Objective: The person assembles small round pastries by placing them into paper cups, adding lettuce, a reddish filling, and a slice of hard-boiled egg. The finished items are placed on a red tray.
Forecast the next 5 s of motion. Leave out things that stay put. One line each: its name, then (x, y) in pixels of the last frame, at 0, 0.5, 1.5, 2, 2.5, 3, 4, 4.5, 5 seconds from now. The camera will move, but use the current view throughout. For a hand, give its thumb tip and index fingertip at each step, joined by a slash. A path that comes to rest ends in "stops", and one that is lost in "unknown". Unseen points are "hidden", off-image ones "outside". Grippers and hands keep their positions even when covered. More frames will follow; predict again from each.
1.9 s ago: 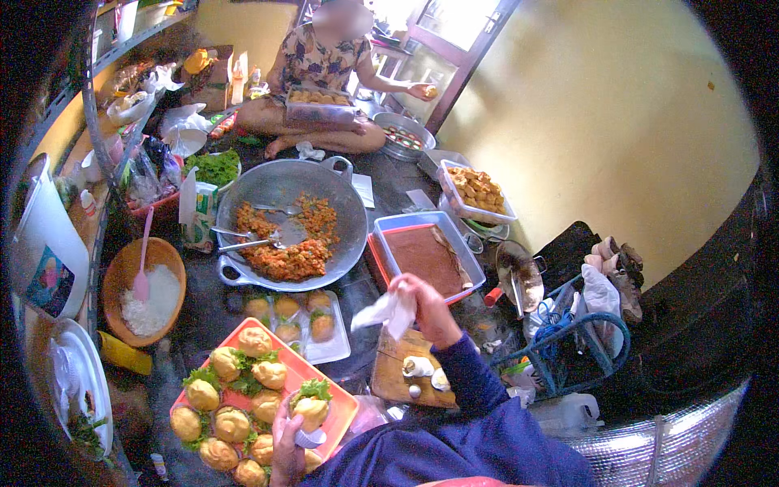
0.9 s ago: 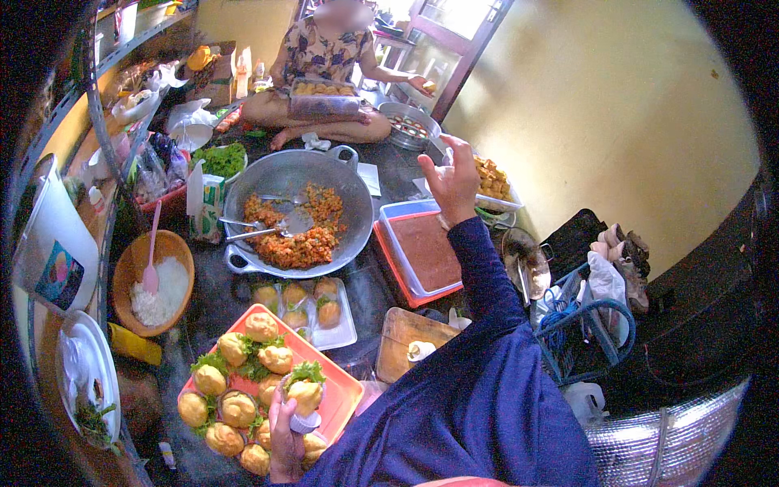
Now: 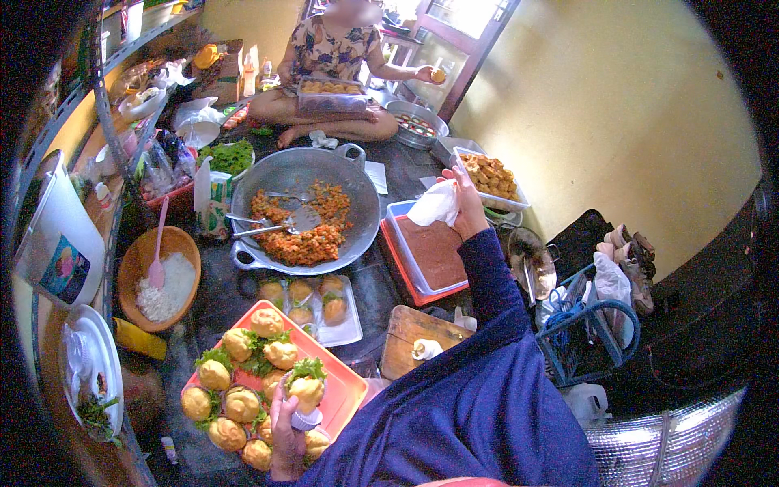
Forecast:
white tissue: (435, 205) (437, 220) (414, 113) (405, 113) (428, 158) (437, 173) (436, 194) (439, 179) (434, 173)
right hand: (454, 165)/(443, 170) (451, 181)/(440, 185) (408, 86)/(426, 70) (408, 87)/(430, 70) (414, 138)/(420, 136) (423, 157)/(429, 151) (416, 182)/(430, 176) (419, 162)/(428, 143) (414, 152)/(423, 132)

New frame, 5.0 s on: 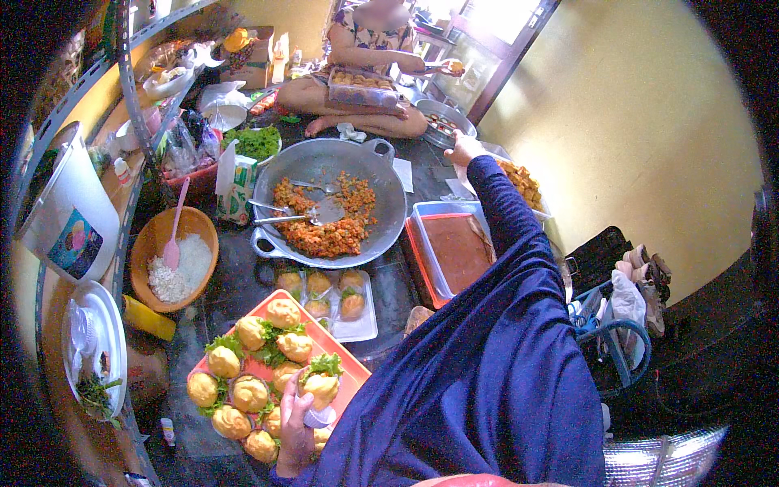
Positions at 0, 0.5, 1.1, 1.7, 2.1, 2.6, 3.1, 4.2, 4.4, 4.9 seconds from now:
right hand: (444, 153)/(455, 133) (462, 103)/(472, 81) (461, 105)/(472, 85) (456, 124)/(470, 107) (456, 129)/(470, 113) (459, 136)/(471, 122) (481, 114)/(484, 110) (471, 121)/(473, 118) (469, 121)/(471, 120) (466, 125)/(469, 122)

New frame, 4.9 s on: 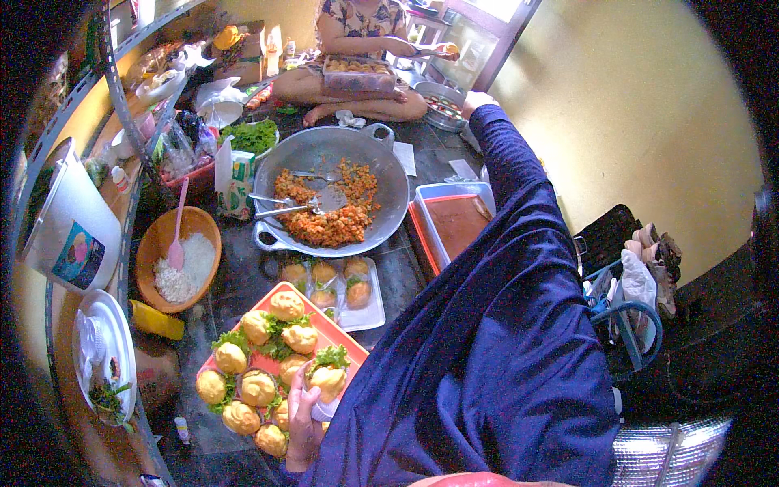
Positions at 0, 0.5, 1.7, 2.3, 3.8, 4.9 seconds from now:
white tissue: hidden hidden hidden hidden (471, 205) (379, 381)
pastry with lettuce in paper cup: (327, 379) (329, 379) (341, 379) (342, 377) (340, 380) (344, 386)
white fluted paper cup: (324, 410) (326, 411) (340, 410) (340, 409) (339, 412) (341, 419)
left hand: (318, 390)/(313, 359) (317, 391)/(312, 360) (331, 391)/(327, 360) (332, 389)/(329, 358) (330, 392)/(324, 361) (327, 392)/(333, 368)
right hand: (465, 105)/(468, 101) (466, 113)/(468, 110) (397, 324)/(392, 304) (400, 321)/(396, 301) (438, 161)/(449, 128) (357, 393)/(345, 352)

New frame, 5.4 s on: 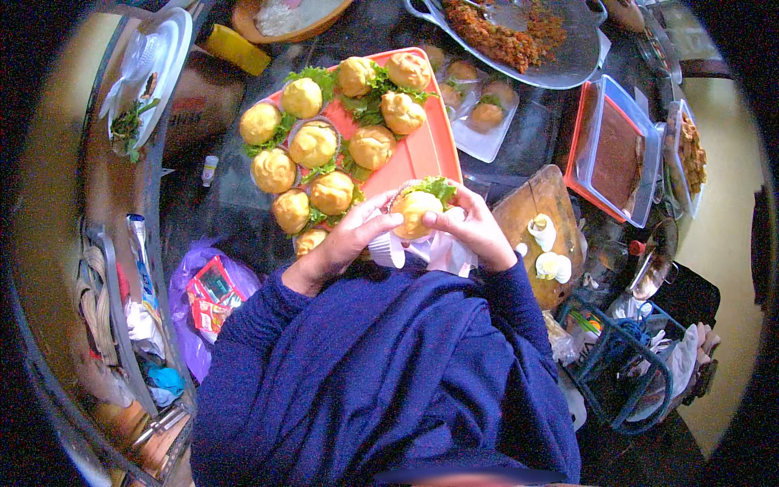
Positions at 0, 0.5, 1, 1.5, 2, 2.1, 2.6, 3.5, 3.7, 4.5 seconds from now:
white tissue: (448, 234) (436, 240) (431, 244) (427, 237) (383, 259) (381, 258) (400, 259) (465, 233) (450, 243) (497, 228)
white fluted paper cup: (386, 250) (302, 230) (338, 219) (370, 211) (365, 228) (364, 227) (369, 226) (377, 213) (392, 221) (430, 198)
white fluted paper cup: hidden hidden hidden hidden hidden hidden hidden (429, 193) (433, 197) (483, 134)
left hand: (399, 213)/(413, 192) (284, 208)/(312, 176) (301, 185)/(356, 180) (341, 183)/(383, 174) (358, 229)/(383, 202) (362, 236)/(384, 203) (384, 242)/(388, 192) (390, 218)/(395, 174) (406, 211)/(418, 186) (454, 198)/(459, 171)
right hand: (424, 216)/(421, 188) (405, 218)/(414, 193) (406, 219)/(424, 184) (395, 226)/(399, 212) (358, 255)/(362, 242) (362, 254)/(364, 242) (376, 243)/(372, 237) (436, 222)/(437, 197) (427, 229)/(428, 213) (475, 208)/(498, 181)

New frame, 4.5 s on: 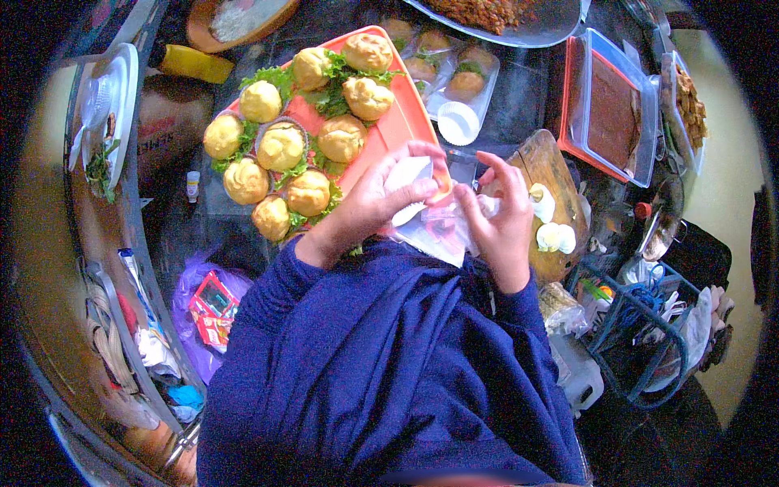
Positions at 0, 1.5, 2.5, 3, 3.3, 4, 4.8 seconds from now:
white tissue: (487, 207) (517, 119) (417, 226) (423, 238) (406, 229) (381, 169) (460, 229)
white fluted paper cup: (409, 185) (500, 112) (353, 263) (373, 216) (358, 214) (315, 231) (364, 182)
round pastry with lettuce: (342, 139) (342, 139) (342, 139) (342, 139) (342, 139) (342, 143) (449, 169)
left hand: (432, 184)/(438, 150) (472, 121)/(474, 116) (375, 272)/(389, 249) (367, 268)/(384, 249) (351, 250)/(337, 177) (300, 211)/(319, 193) (347, 169)/(361, 149)
right hand: (461, 189)/(483, 156) (496, 92)/(507, 88) (399, 230)/(398, 198) (391, 199)/(391, 210) (372, 206)/(374, 197) (339, 155)/(369, 133) (459, 168)/(446, 147)

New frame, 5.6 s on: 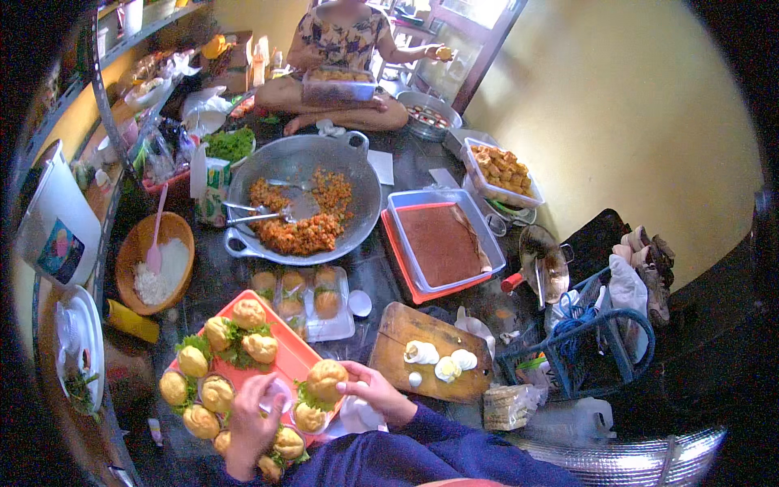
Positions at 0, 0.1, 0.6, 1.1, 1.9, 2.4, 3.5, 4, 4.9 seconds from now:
white tissue: (360, 410) (352, 413) (344, 413) (351, 407) hidden hidden hidden hidden hidden
round pastry with lettuce: (326, 380) (317, 383) (313, 388) (304, 388) (294, 392) stops
left hand: (282, 399)/(271, 376) (294, 396)/(289, 370) (292, 393)/(306, 378) (300, 396)/(302, 376) (286, 398)/(291, 378) stops
right hand: (334, 385)/(327, 368) (328, 392)/(321, 369) (319, 397)/(317, 372) (325, 392)/(325, 360) (466, 102)/(466, 78) (468, 105)/(476, 79) (469, 112)/(476, 87) stops

